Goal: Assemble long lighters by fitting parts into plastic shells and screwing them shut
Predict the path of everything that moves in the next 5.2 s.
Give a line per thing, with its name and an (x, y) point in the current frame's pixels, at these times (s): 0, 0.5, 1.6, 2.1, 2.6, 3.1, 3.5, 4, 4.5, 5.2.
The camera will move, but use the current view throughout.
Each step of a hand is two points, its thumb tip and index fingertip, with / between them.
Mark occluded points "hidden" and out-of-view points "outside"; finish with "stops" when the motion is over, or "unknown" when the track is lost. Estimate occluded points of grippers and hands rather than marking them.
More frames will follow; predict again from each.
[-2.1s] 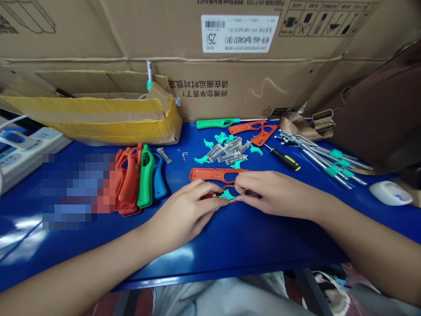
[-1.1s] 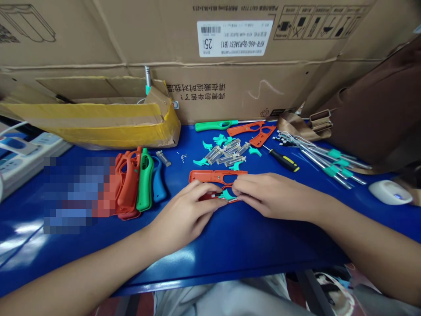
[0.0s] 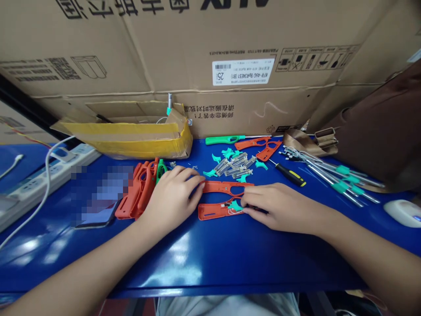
small silver lighter mechanism part: (174, 165) hidden hidden (195, 187) (224, 203) (227, 206) (227, 206) stops
left hand: (205, 186)/(207, 183) (188, 178)/(186, 167) (187, 187)/(194, 167) (188, 188)/(194, 175) (220, 210)/(230, 202) (221, 212)/(233, 206) (221, 213)/(233, 206) (221, 213)/(233, 206) (223, 214)/(234, 207) (224, 215)/(234, 209)
right hand: (245, 209)/(246, 212) (247, 209)/(248, 213) (252, 212)/(255, 216) (248, 207)/(249, 208) (237, 205)/(241, 208) (238, 206)/(240, 212) (238, 206)/(242, 213) (238, 206)/(242, 213) (238, 207)/(242, 214) (237, 208)/(240, 215)

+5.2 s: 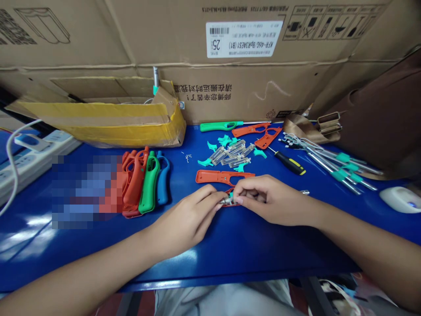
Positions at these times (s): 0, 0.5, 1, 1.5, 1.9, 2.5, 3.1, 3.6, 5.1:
left hand: (220, 207)/(231, 200) (220, 209)/(232, 199) (220, 210)/(232, 198) (219, 207)/(231, 196) (219, 206)/(230, 195) (219, 205)/(231, 196) (219, 203)/(229, 194) (221, 204)/(232, 196) (219, 206)/(224, 205)
right hand: (234, 199)/(237, 206) (235, 200)/(238, 208) (234, 200)/(237, 207) (235, 199)/(237, 206) (234, 195)/(235, 201) (233, 197)/(236, 202) (232, 194)/(235, 199) (234, 189)/(239, 200) (230, 201)/(229, 195)

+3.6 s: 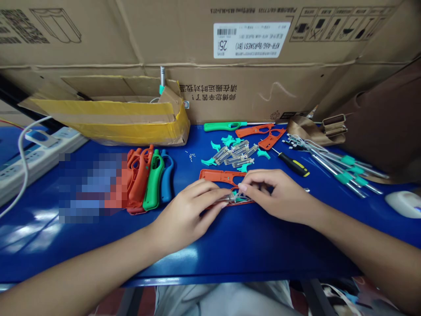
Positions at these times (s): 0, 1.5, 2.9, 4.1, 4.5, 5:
left hand: (225, 203)/(236, 195) (222, 205)/(227, 205) (225, 209)/(227, 205) (214, 208)/(239, 202) stops
right hand: (238, 188)/(242, 200) (234, 200)/(233, 195) (241, 189)/(238, 195) (249, 200)/(249, 204) (248, 197)/(246, 201) (247, 200)/(245, 205)

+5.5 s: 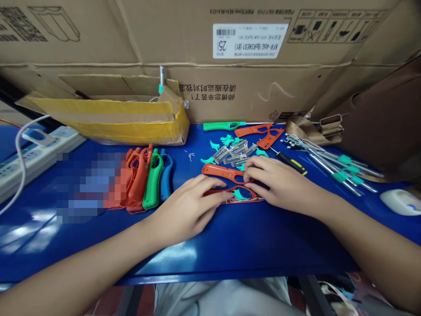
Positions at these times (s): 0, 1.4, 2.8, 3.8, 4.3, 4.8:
red lighter shell cover half: (228, 174) (229, 195) (229, 196) (229, 198) (227, 189) (226, 188)
left hand: (218, 203)/(235, 196) (218, 203)/(223, 191) (220, 205)/(225, 192) (221, 206)/(223, 195) (215, 198)/(218, 189) (214, 197)/(218, 188)
right hand: (247, 182)/(247, 184) (238, 202)/(231, 191) (242, 204)/(236, 193) (243, 203)/(234, 192) (259, 191)/(258, 190) (258, 188)/(258, 190)

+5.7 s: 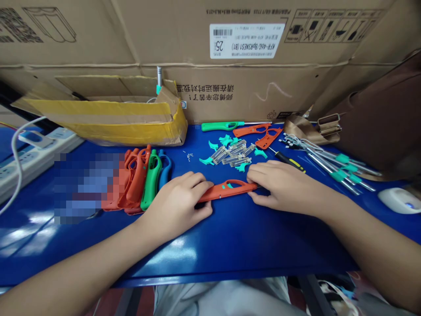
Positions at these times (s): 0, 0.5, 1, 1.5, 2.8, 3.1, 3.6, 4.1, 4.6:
left hand: (209, 200)/(213, 188) (217, 201)/(216, 193) (218, 202)/(220, 196) (219, 204)/(220, 199) (220, 203)/(220, 191) (218, 203)/(220, 191) (218, 203)/(220, 182) (218, 203)/(221, 184) (219, 203)/(223, 186)
right hand: (252, 192)/(257, 190) (249, 190)/(256, 190) (248, 191)/(253, 189) (249, 190)/(255, 191) (242, 195)/(243, 193) (242, 193)/(240, 191) (245, 193)/(245, 192) stops

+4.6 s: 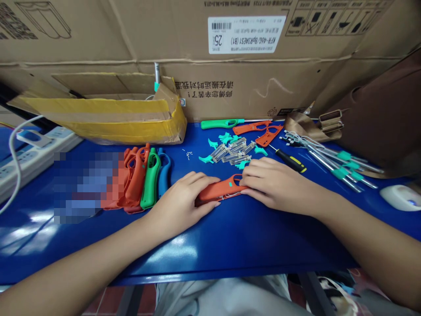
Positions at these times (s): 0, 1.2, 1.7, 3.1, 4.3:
left hand: (219, 201)/(222, 184) (214, 201)/(214, 192) (214, 201)/(213, 192) (212, 197)/(213, 191) (226, 196)/(226, 199)
right hand: (243, 191)/(244, 190) (244, 192)/(243, 190) (242, 192)/(242, 191) (247, 188)/(240, 184) (241, 204)/(230, 184)

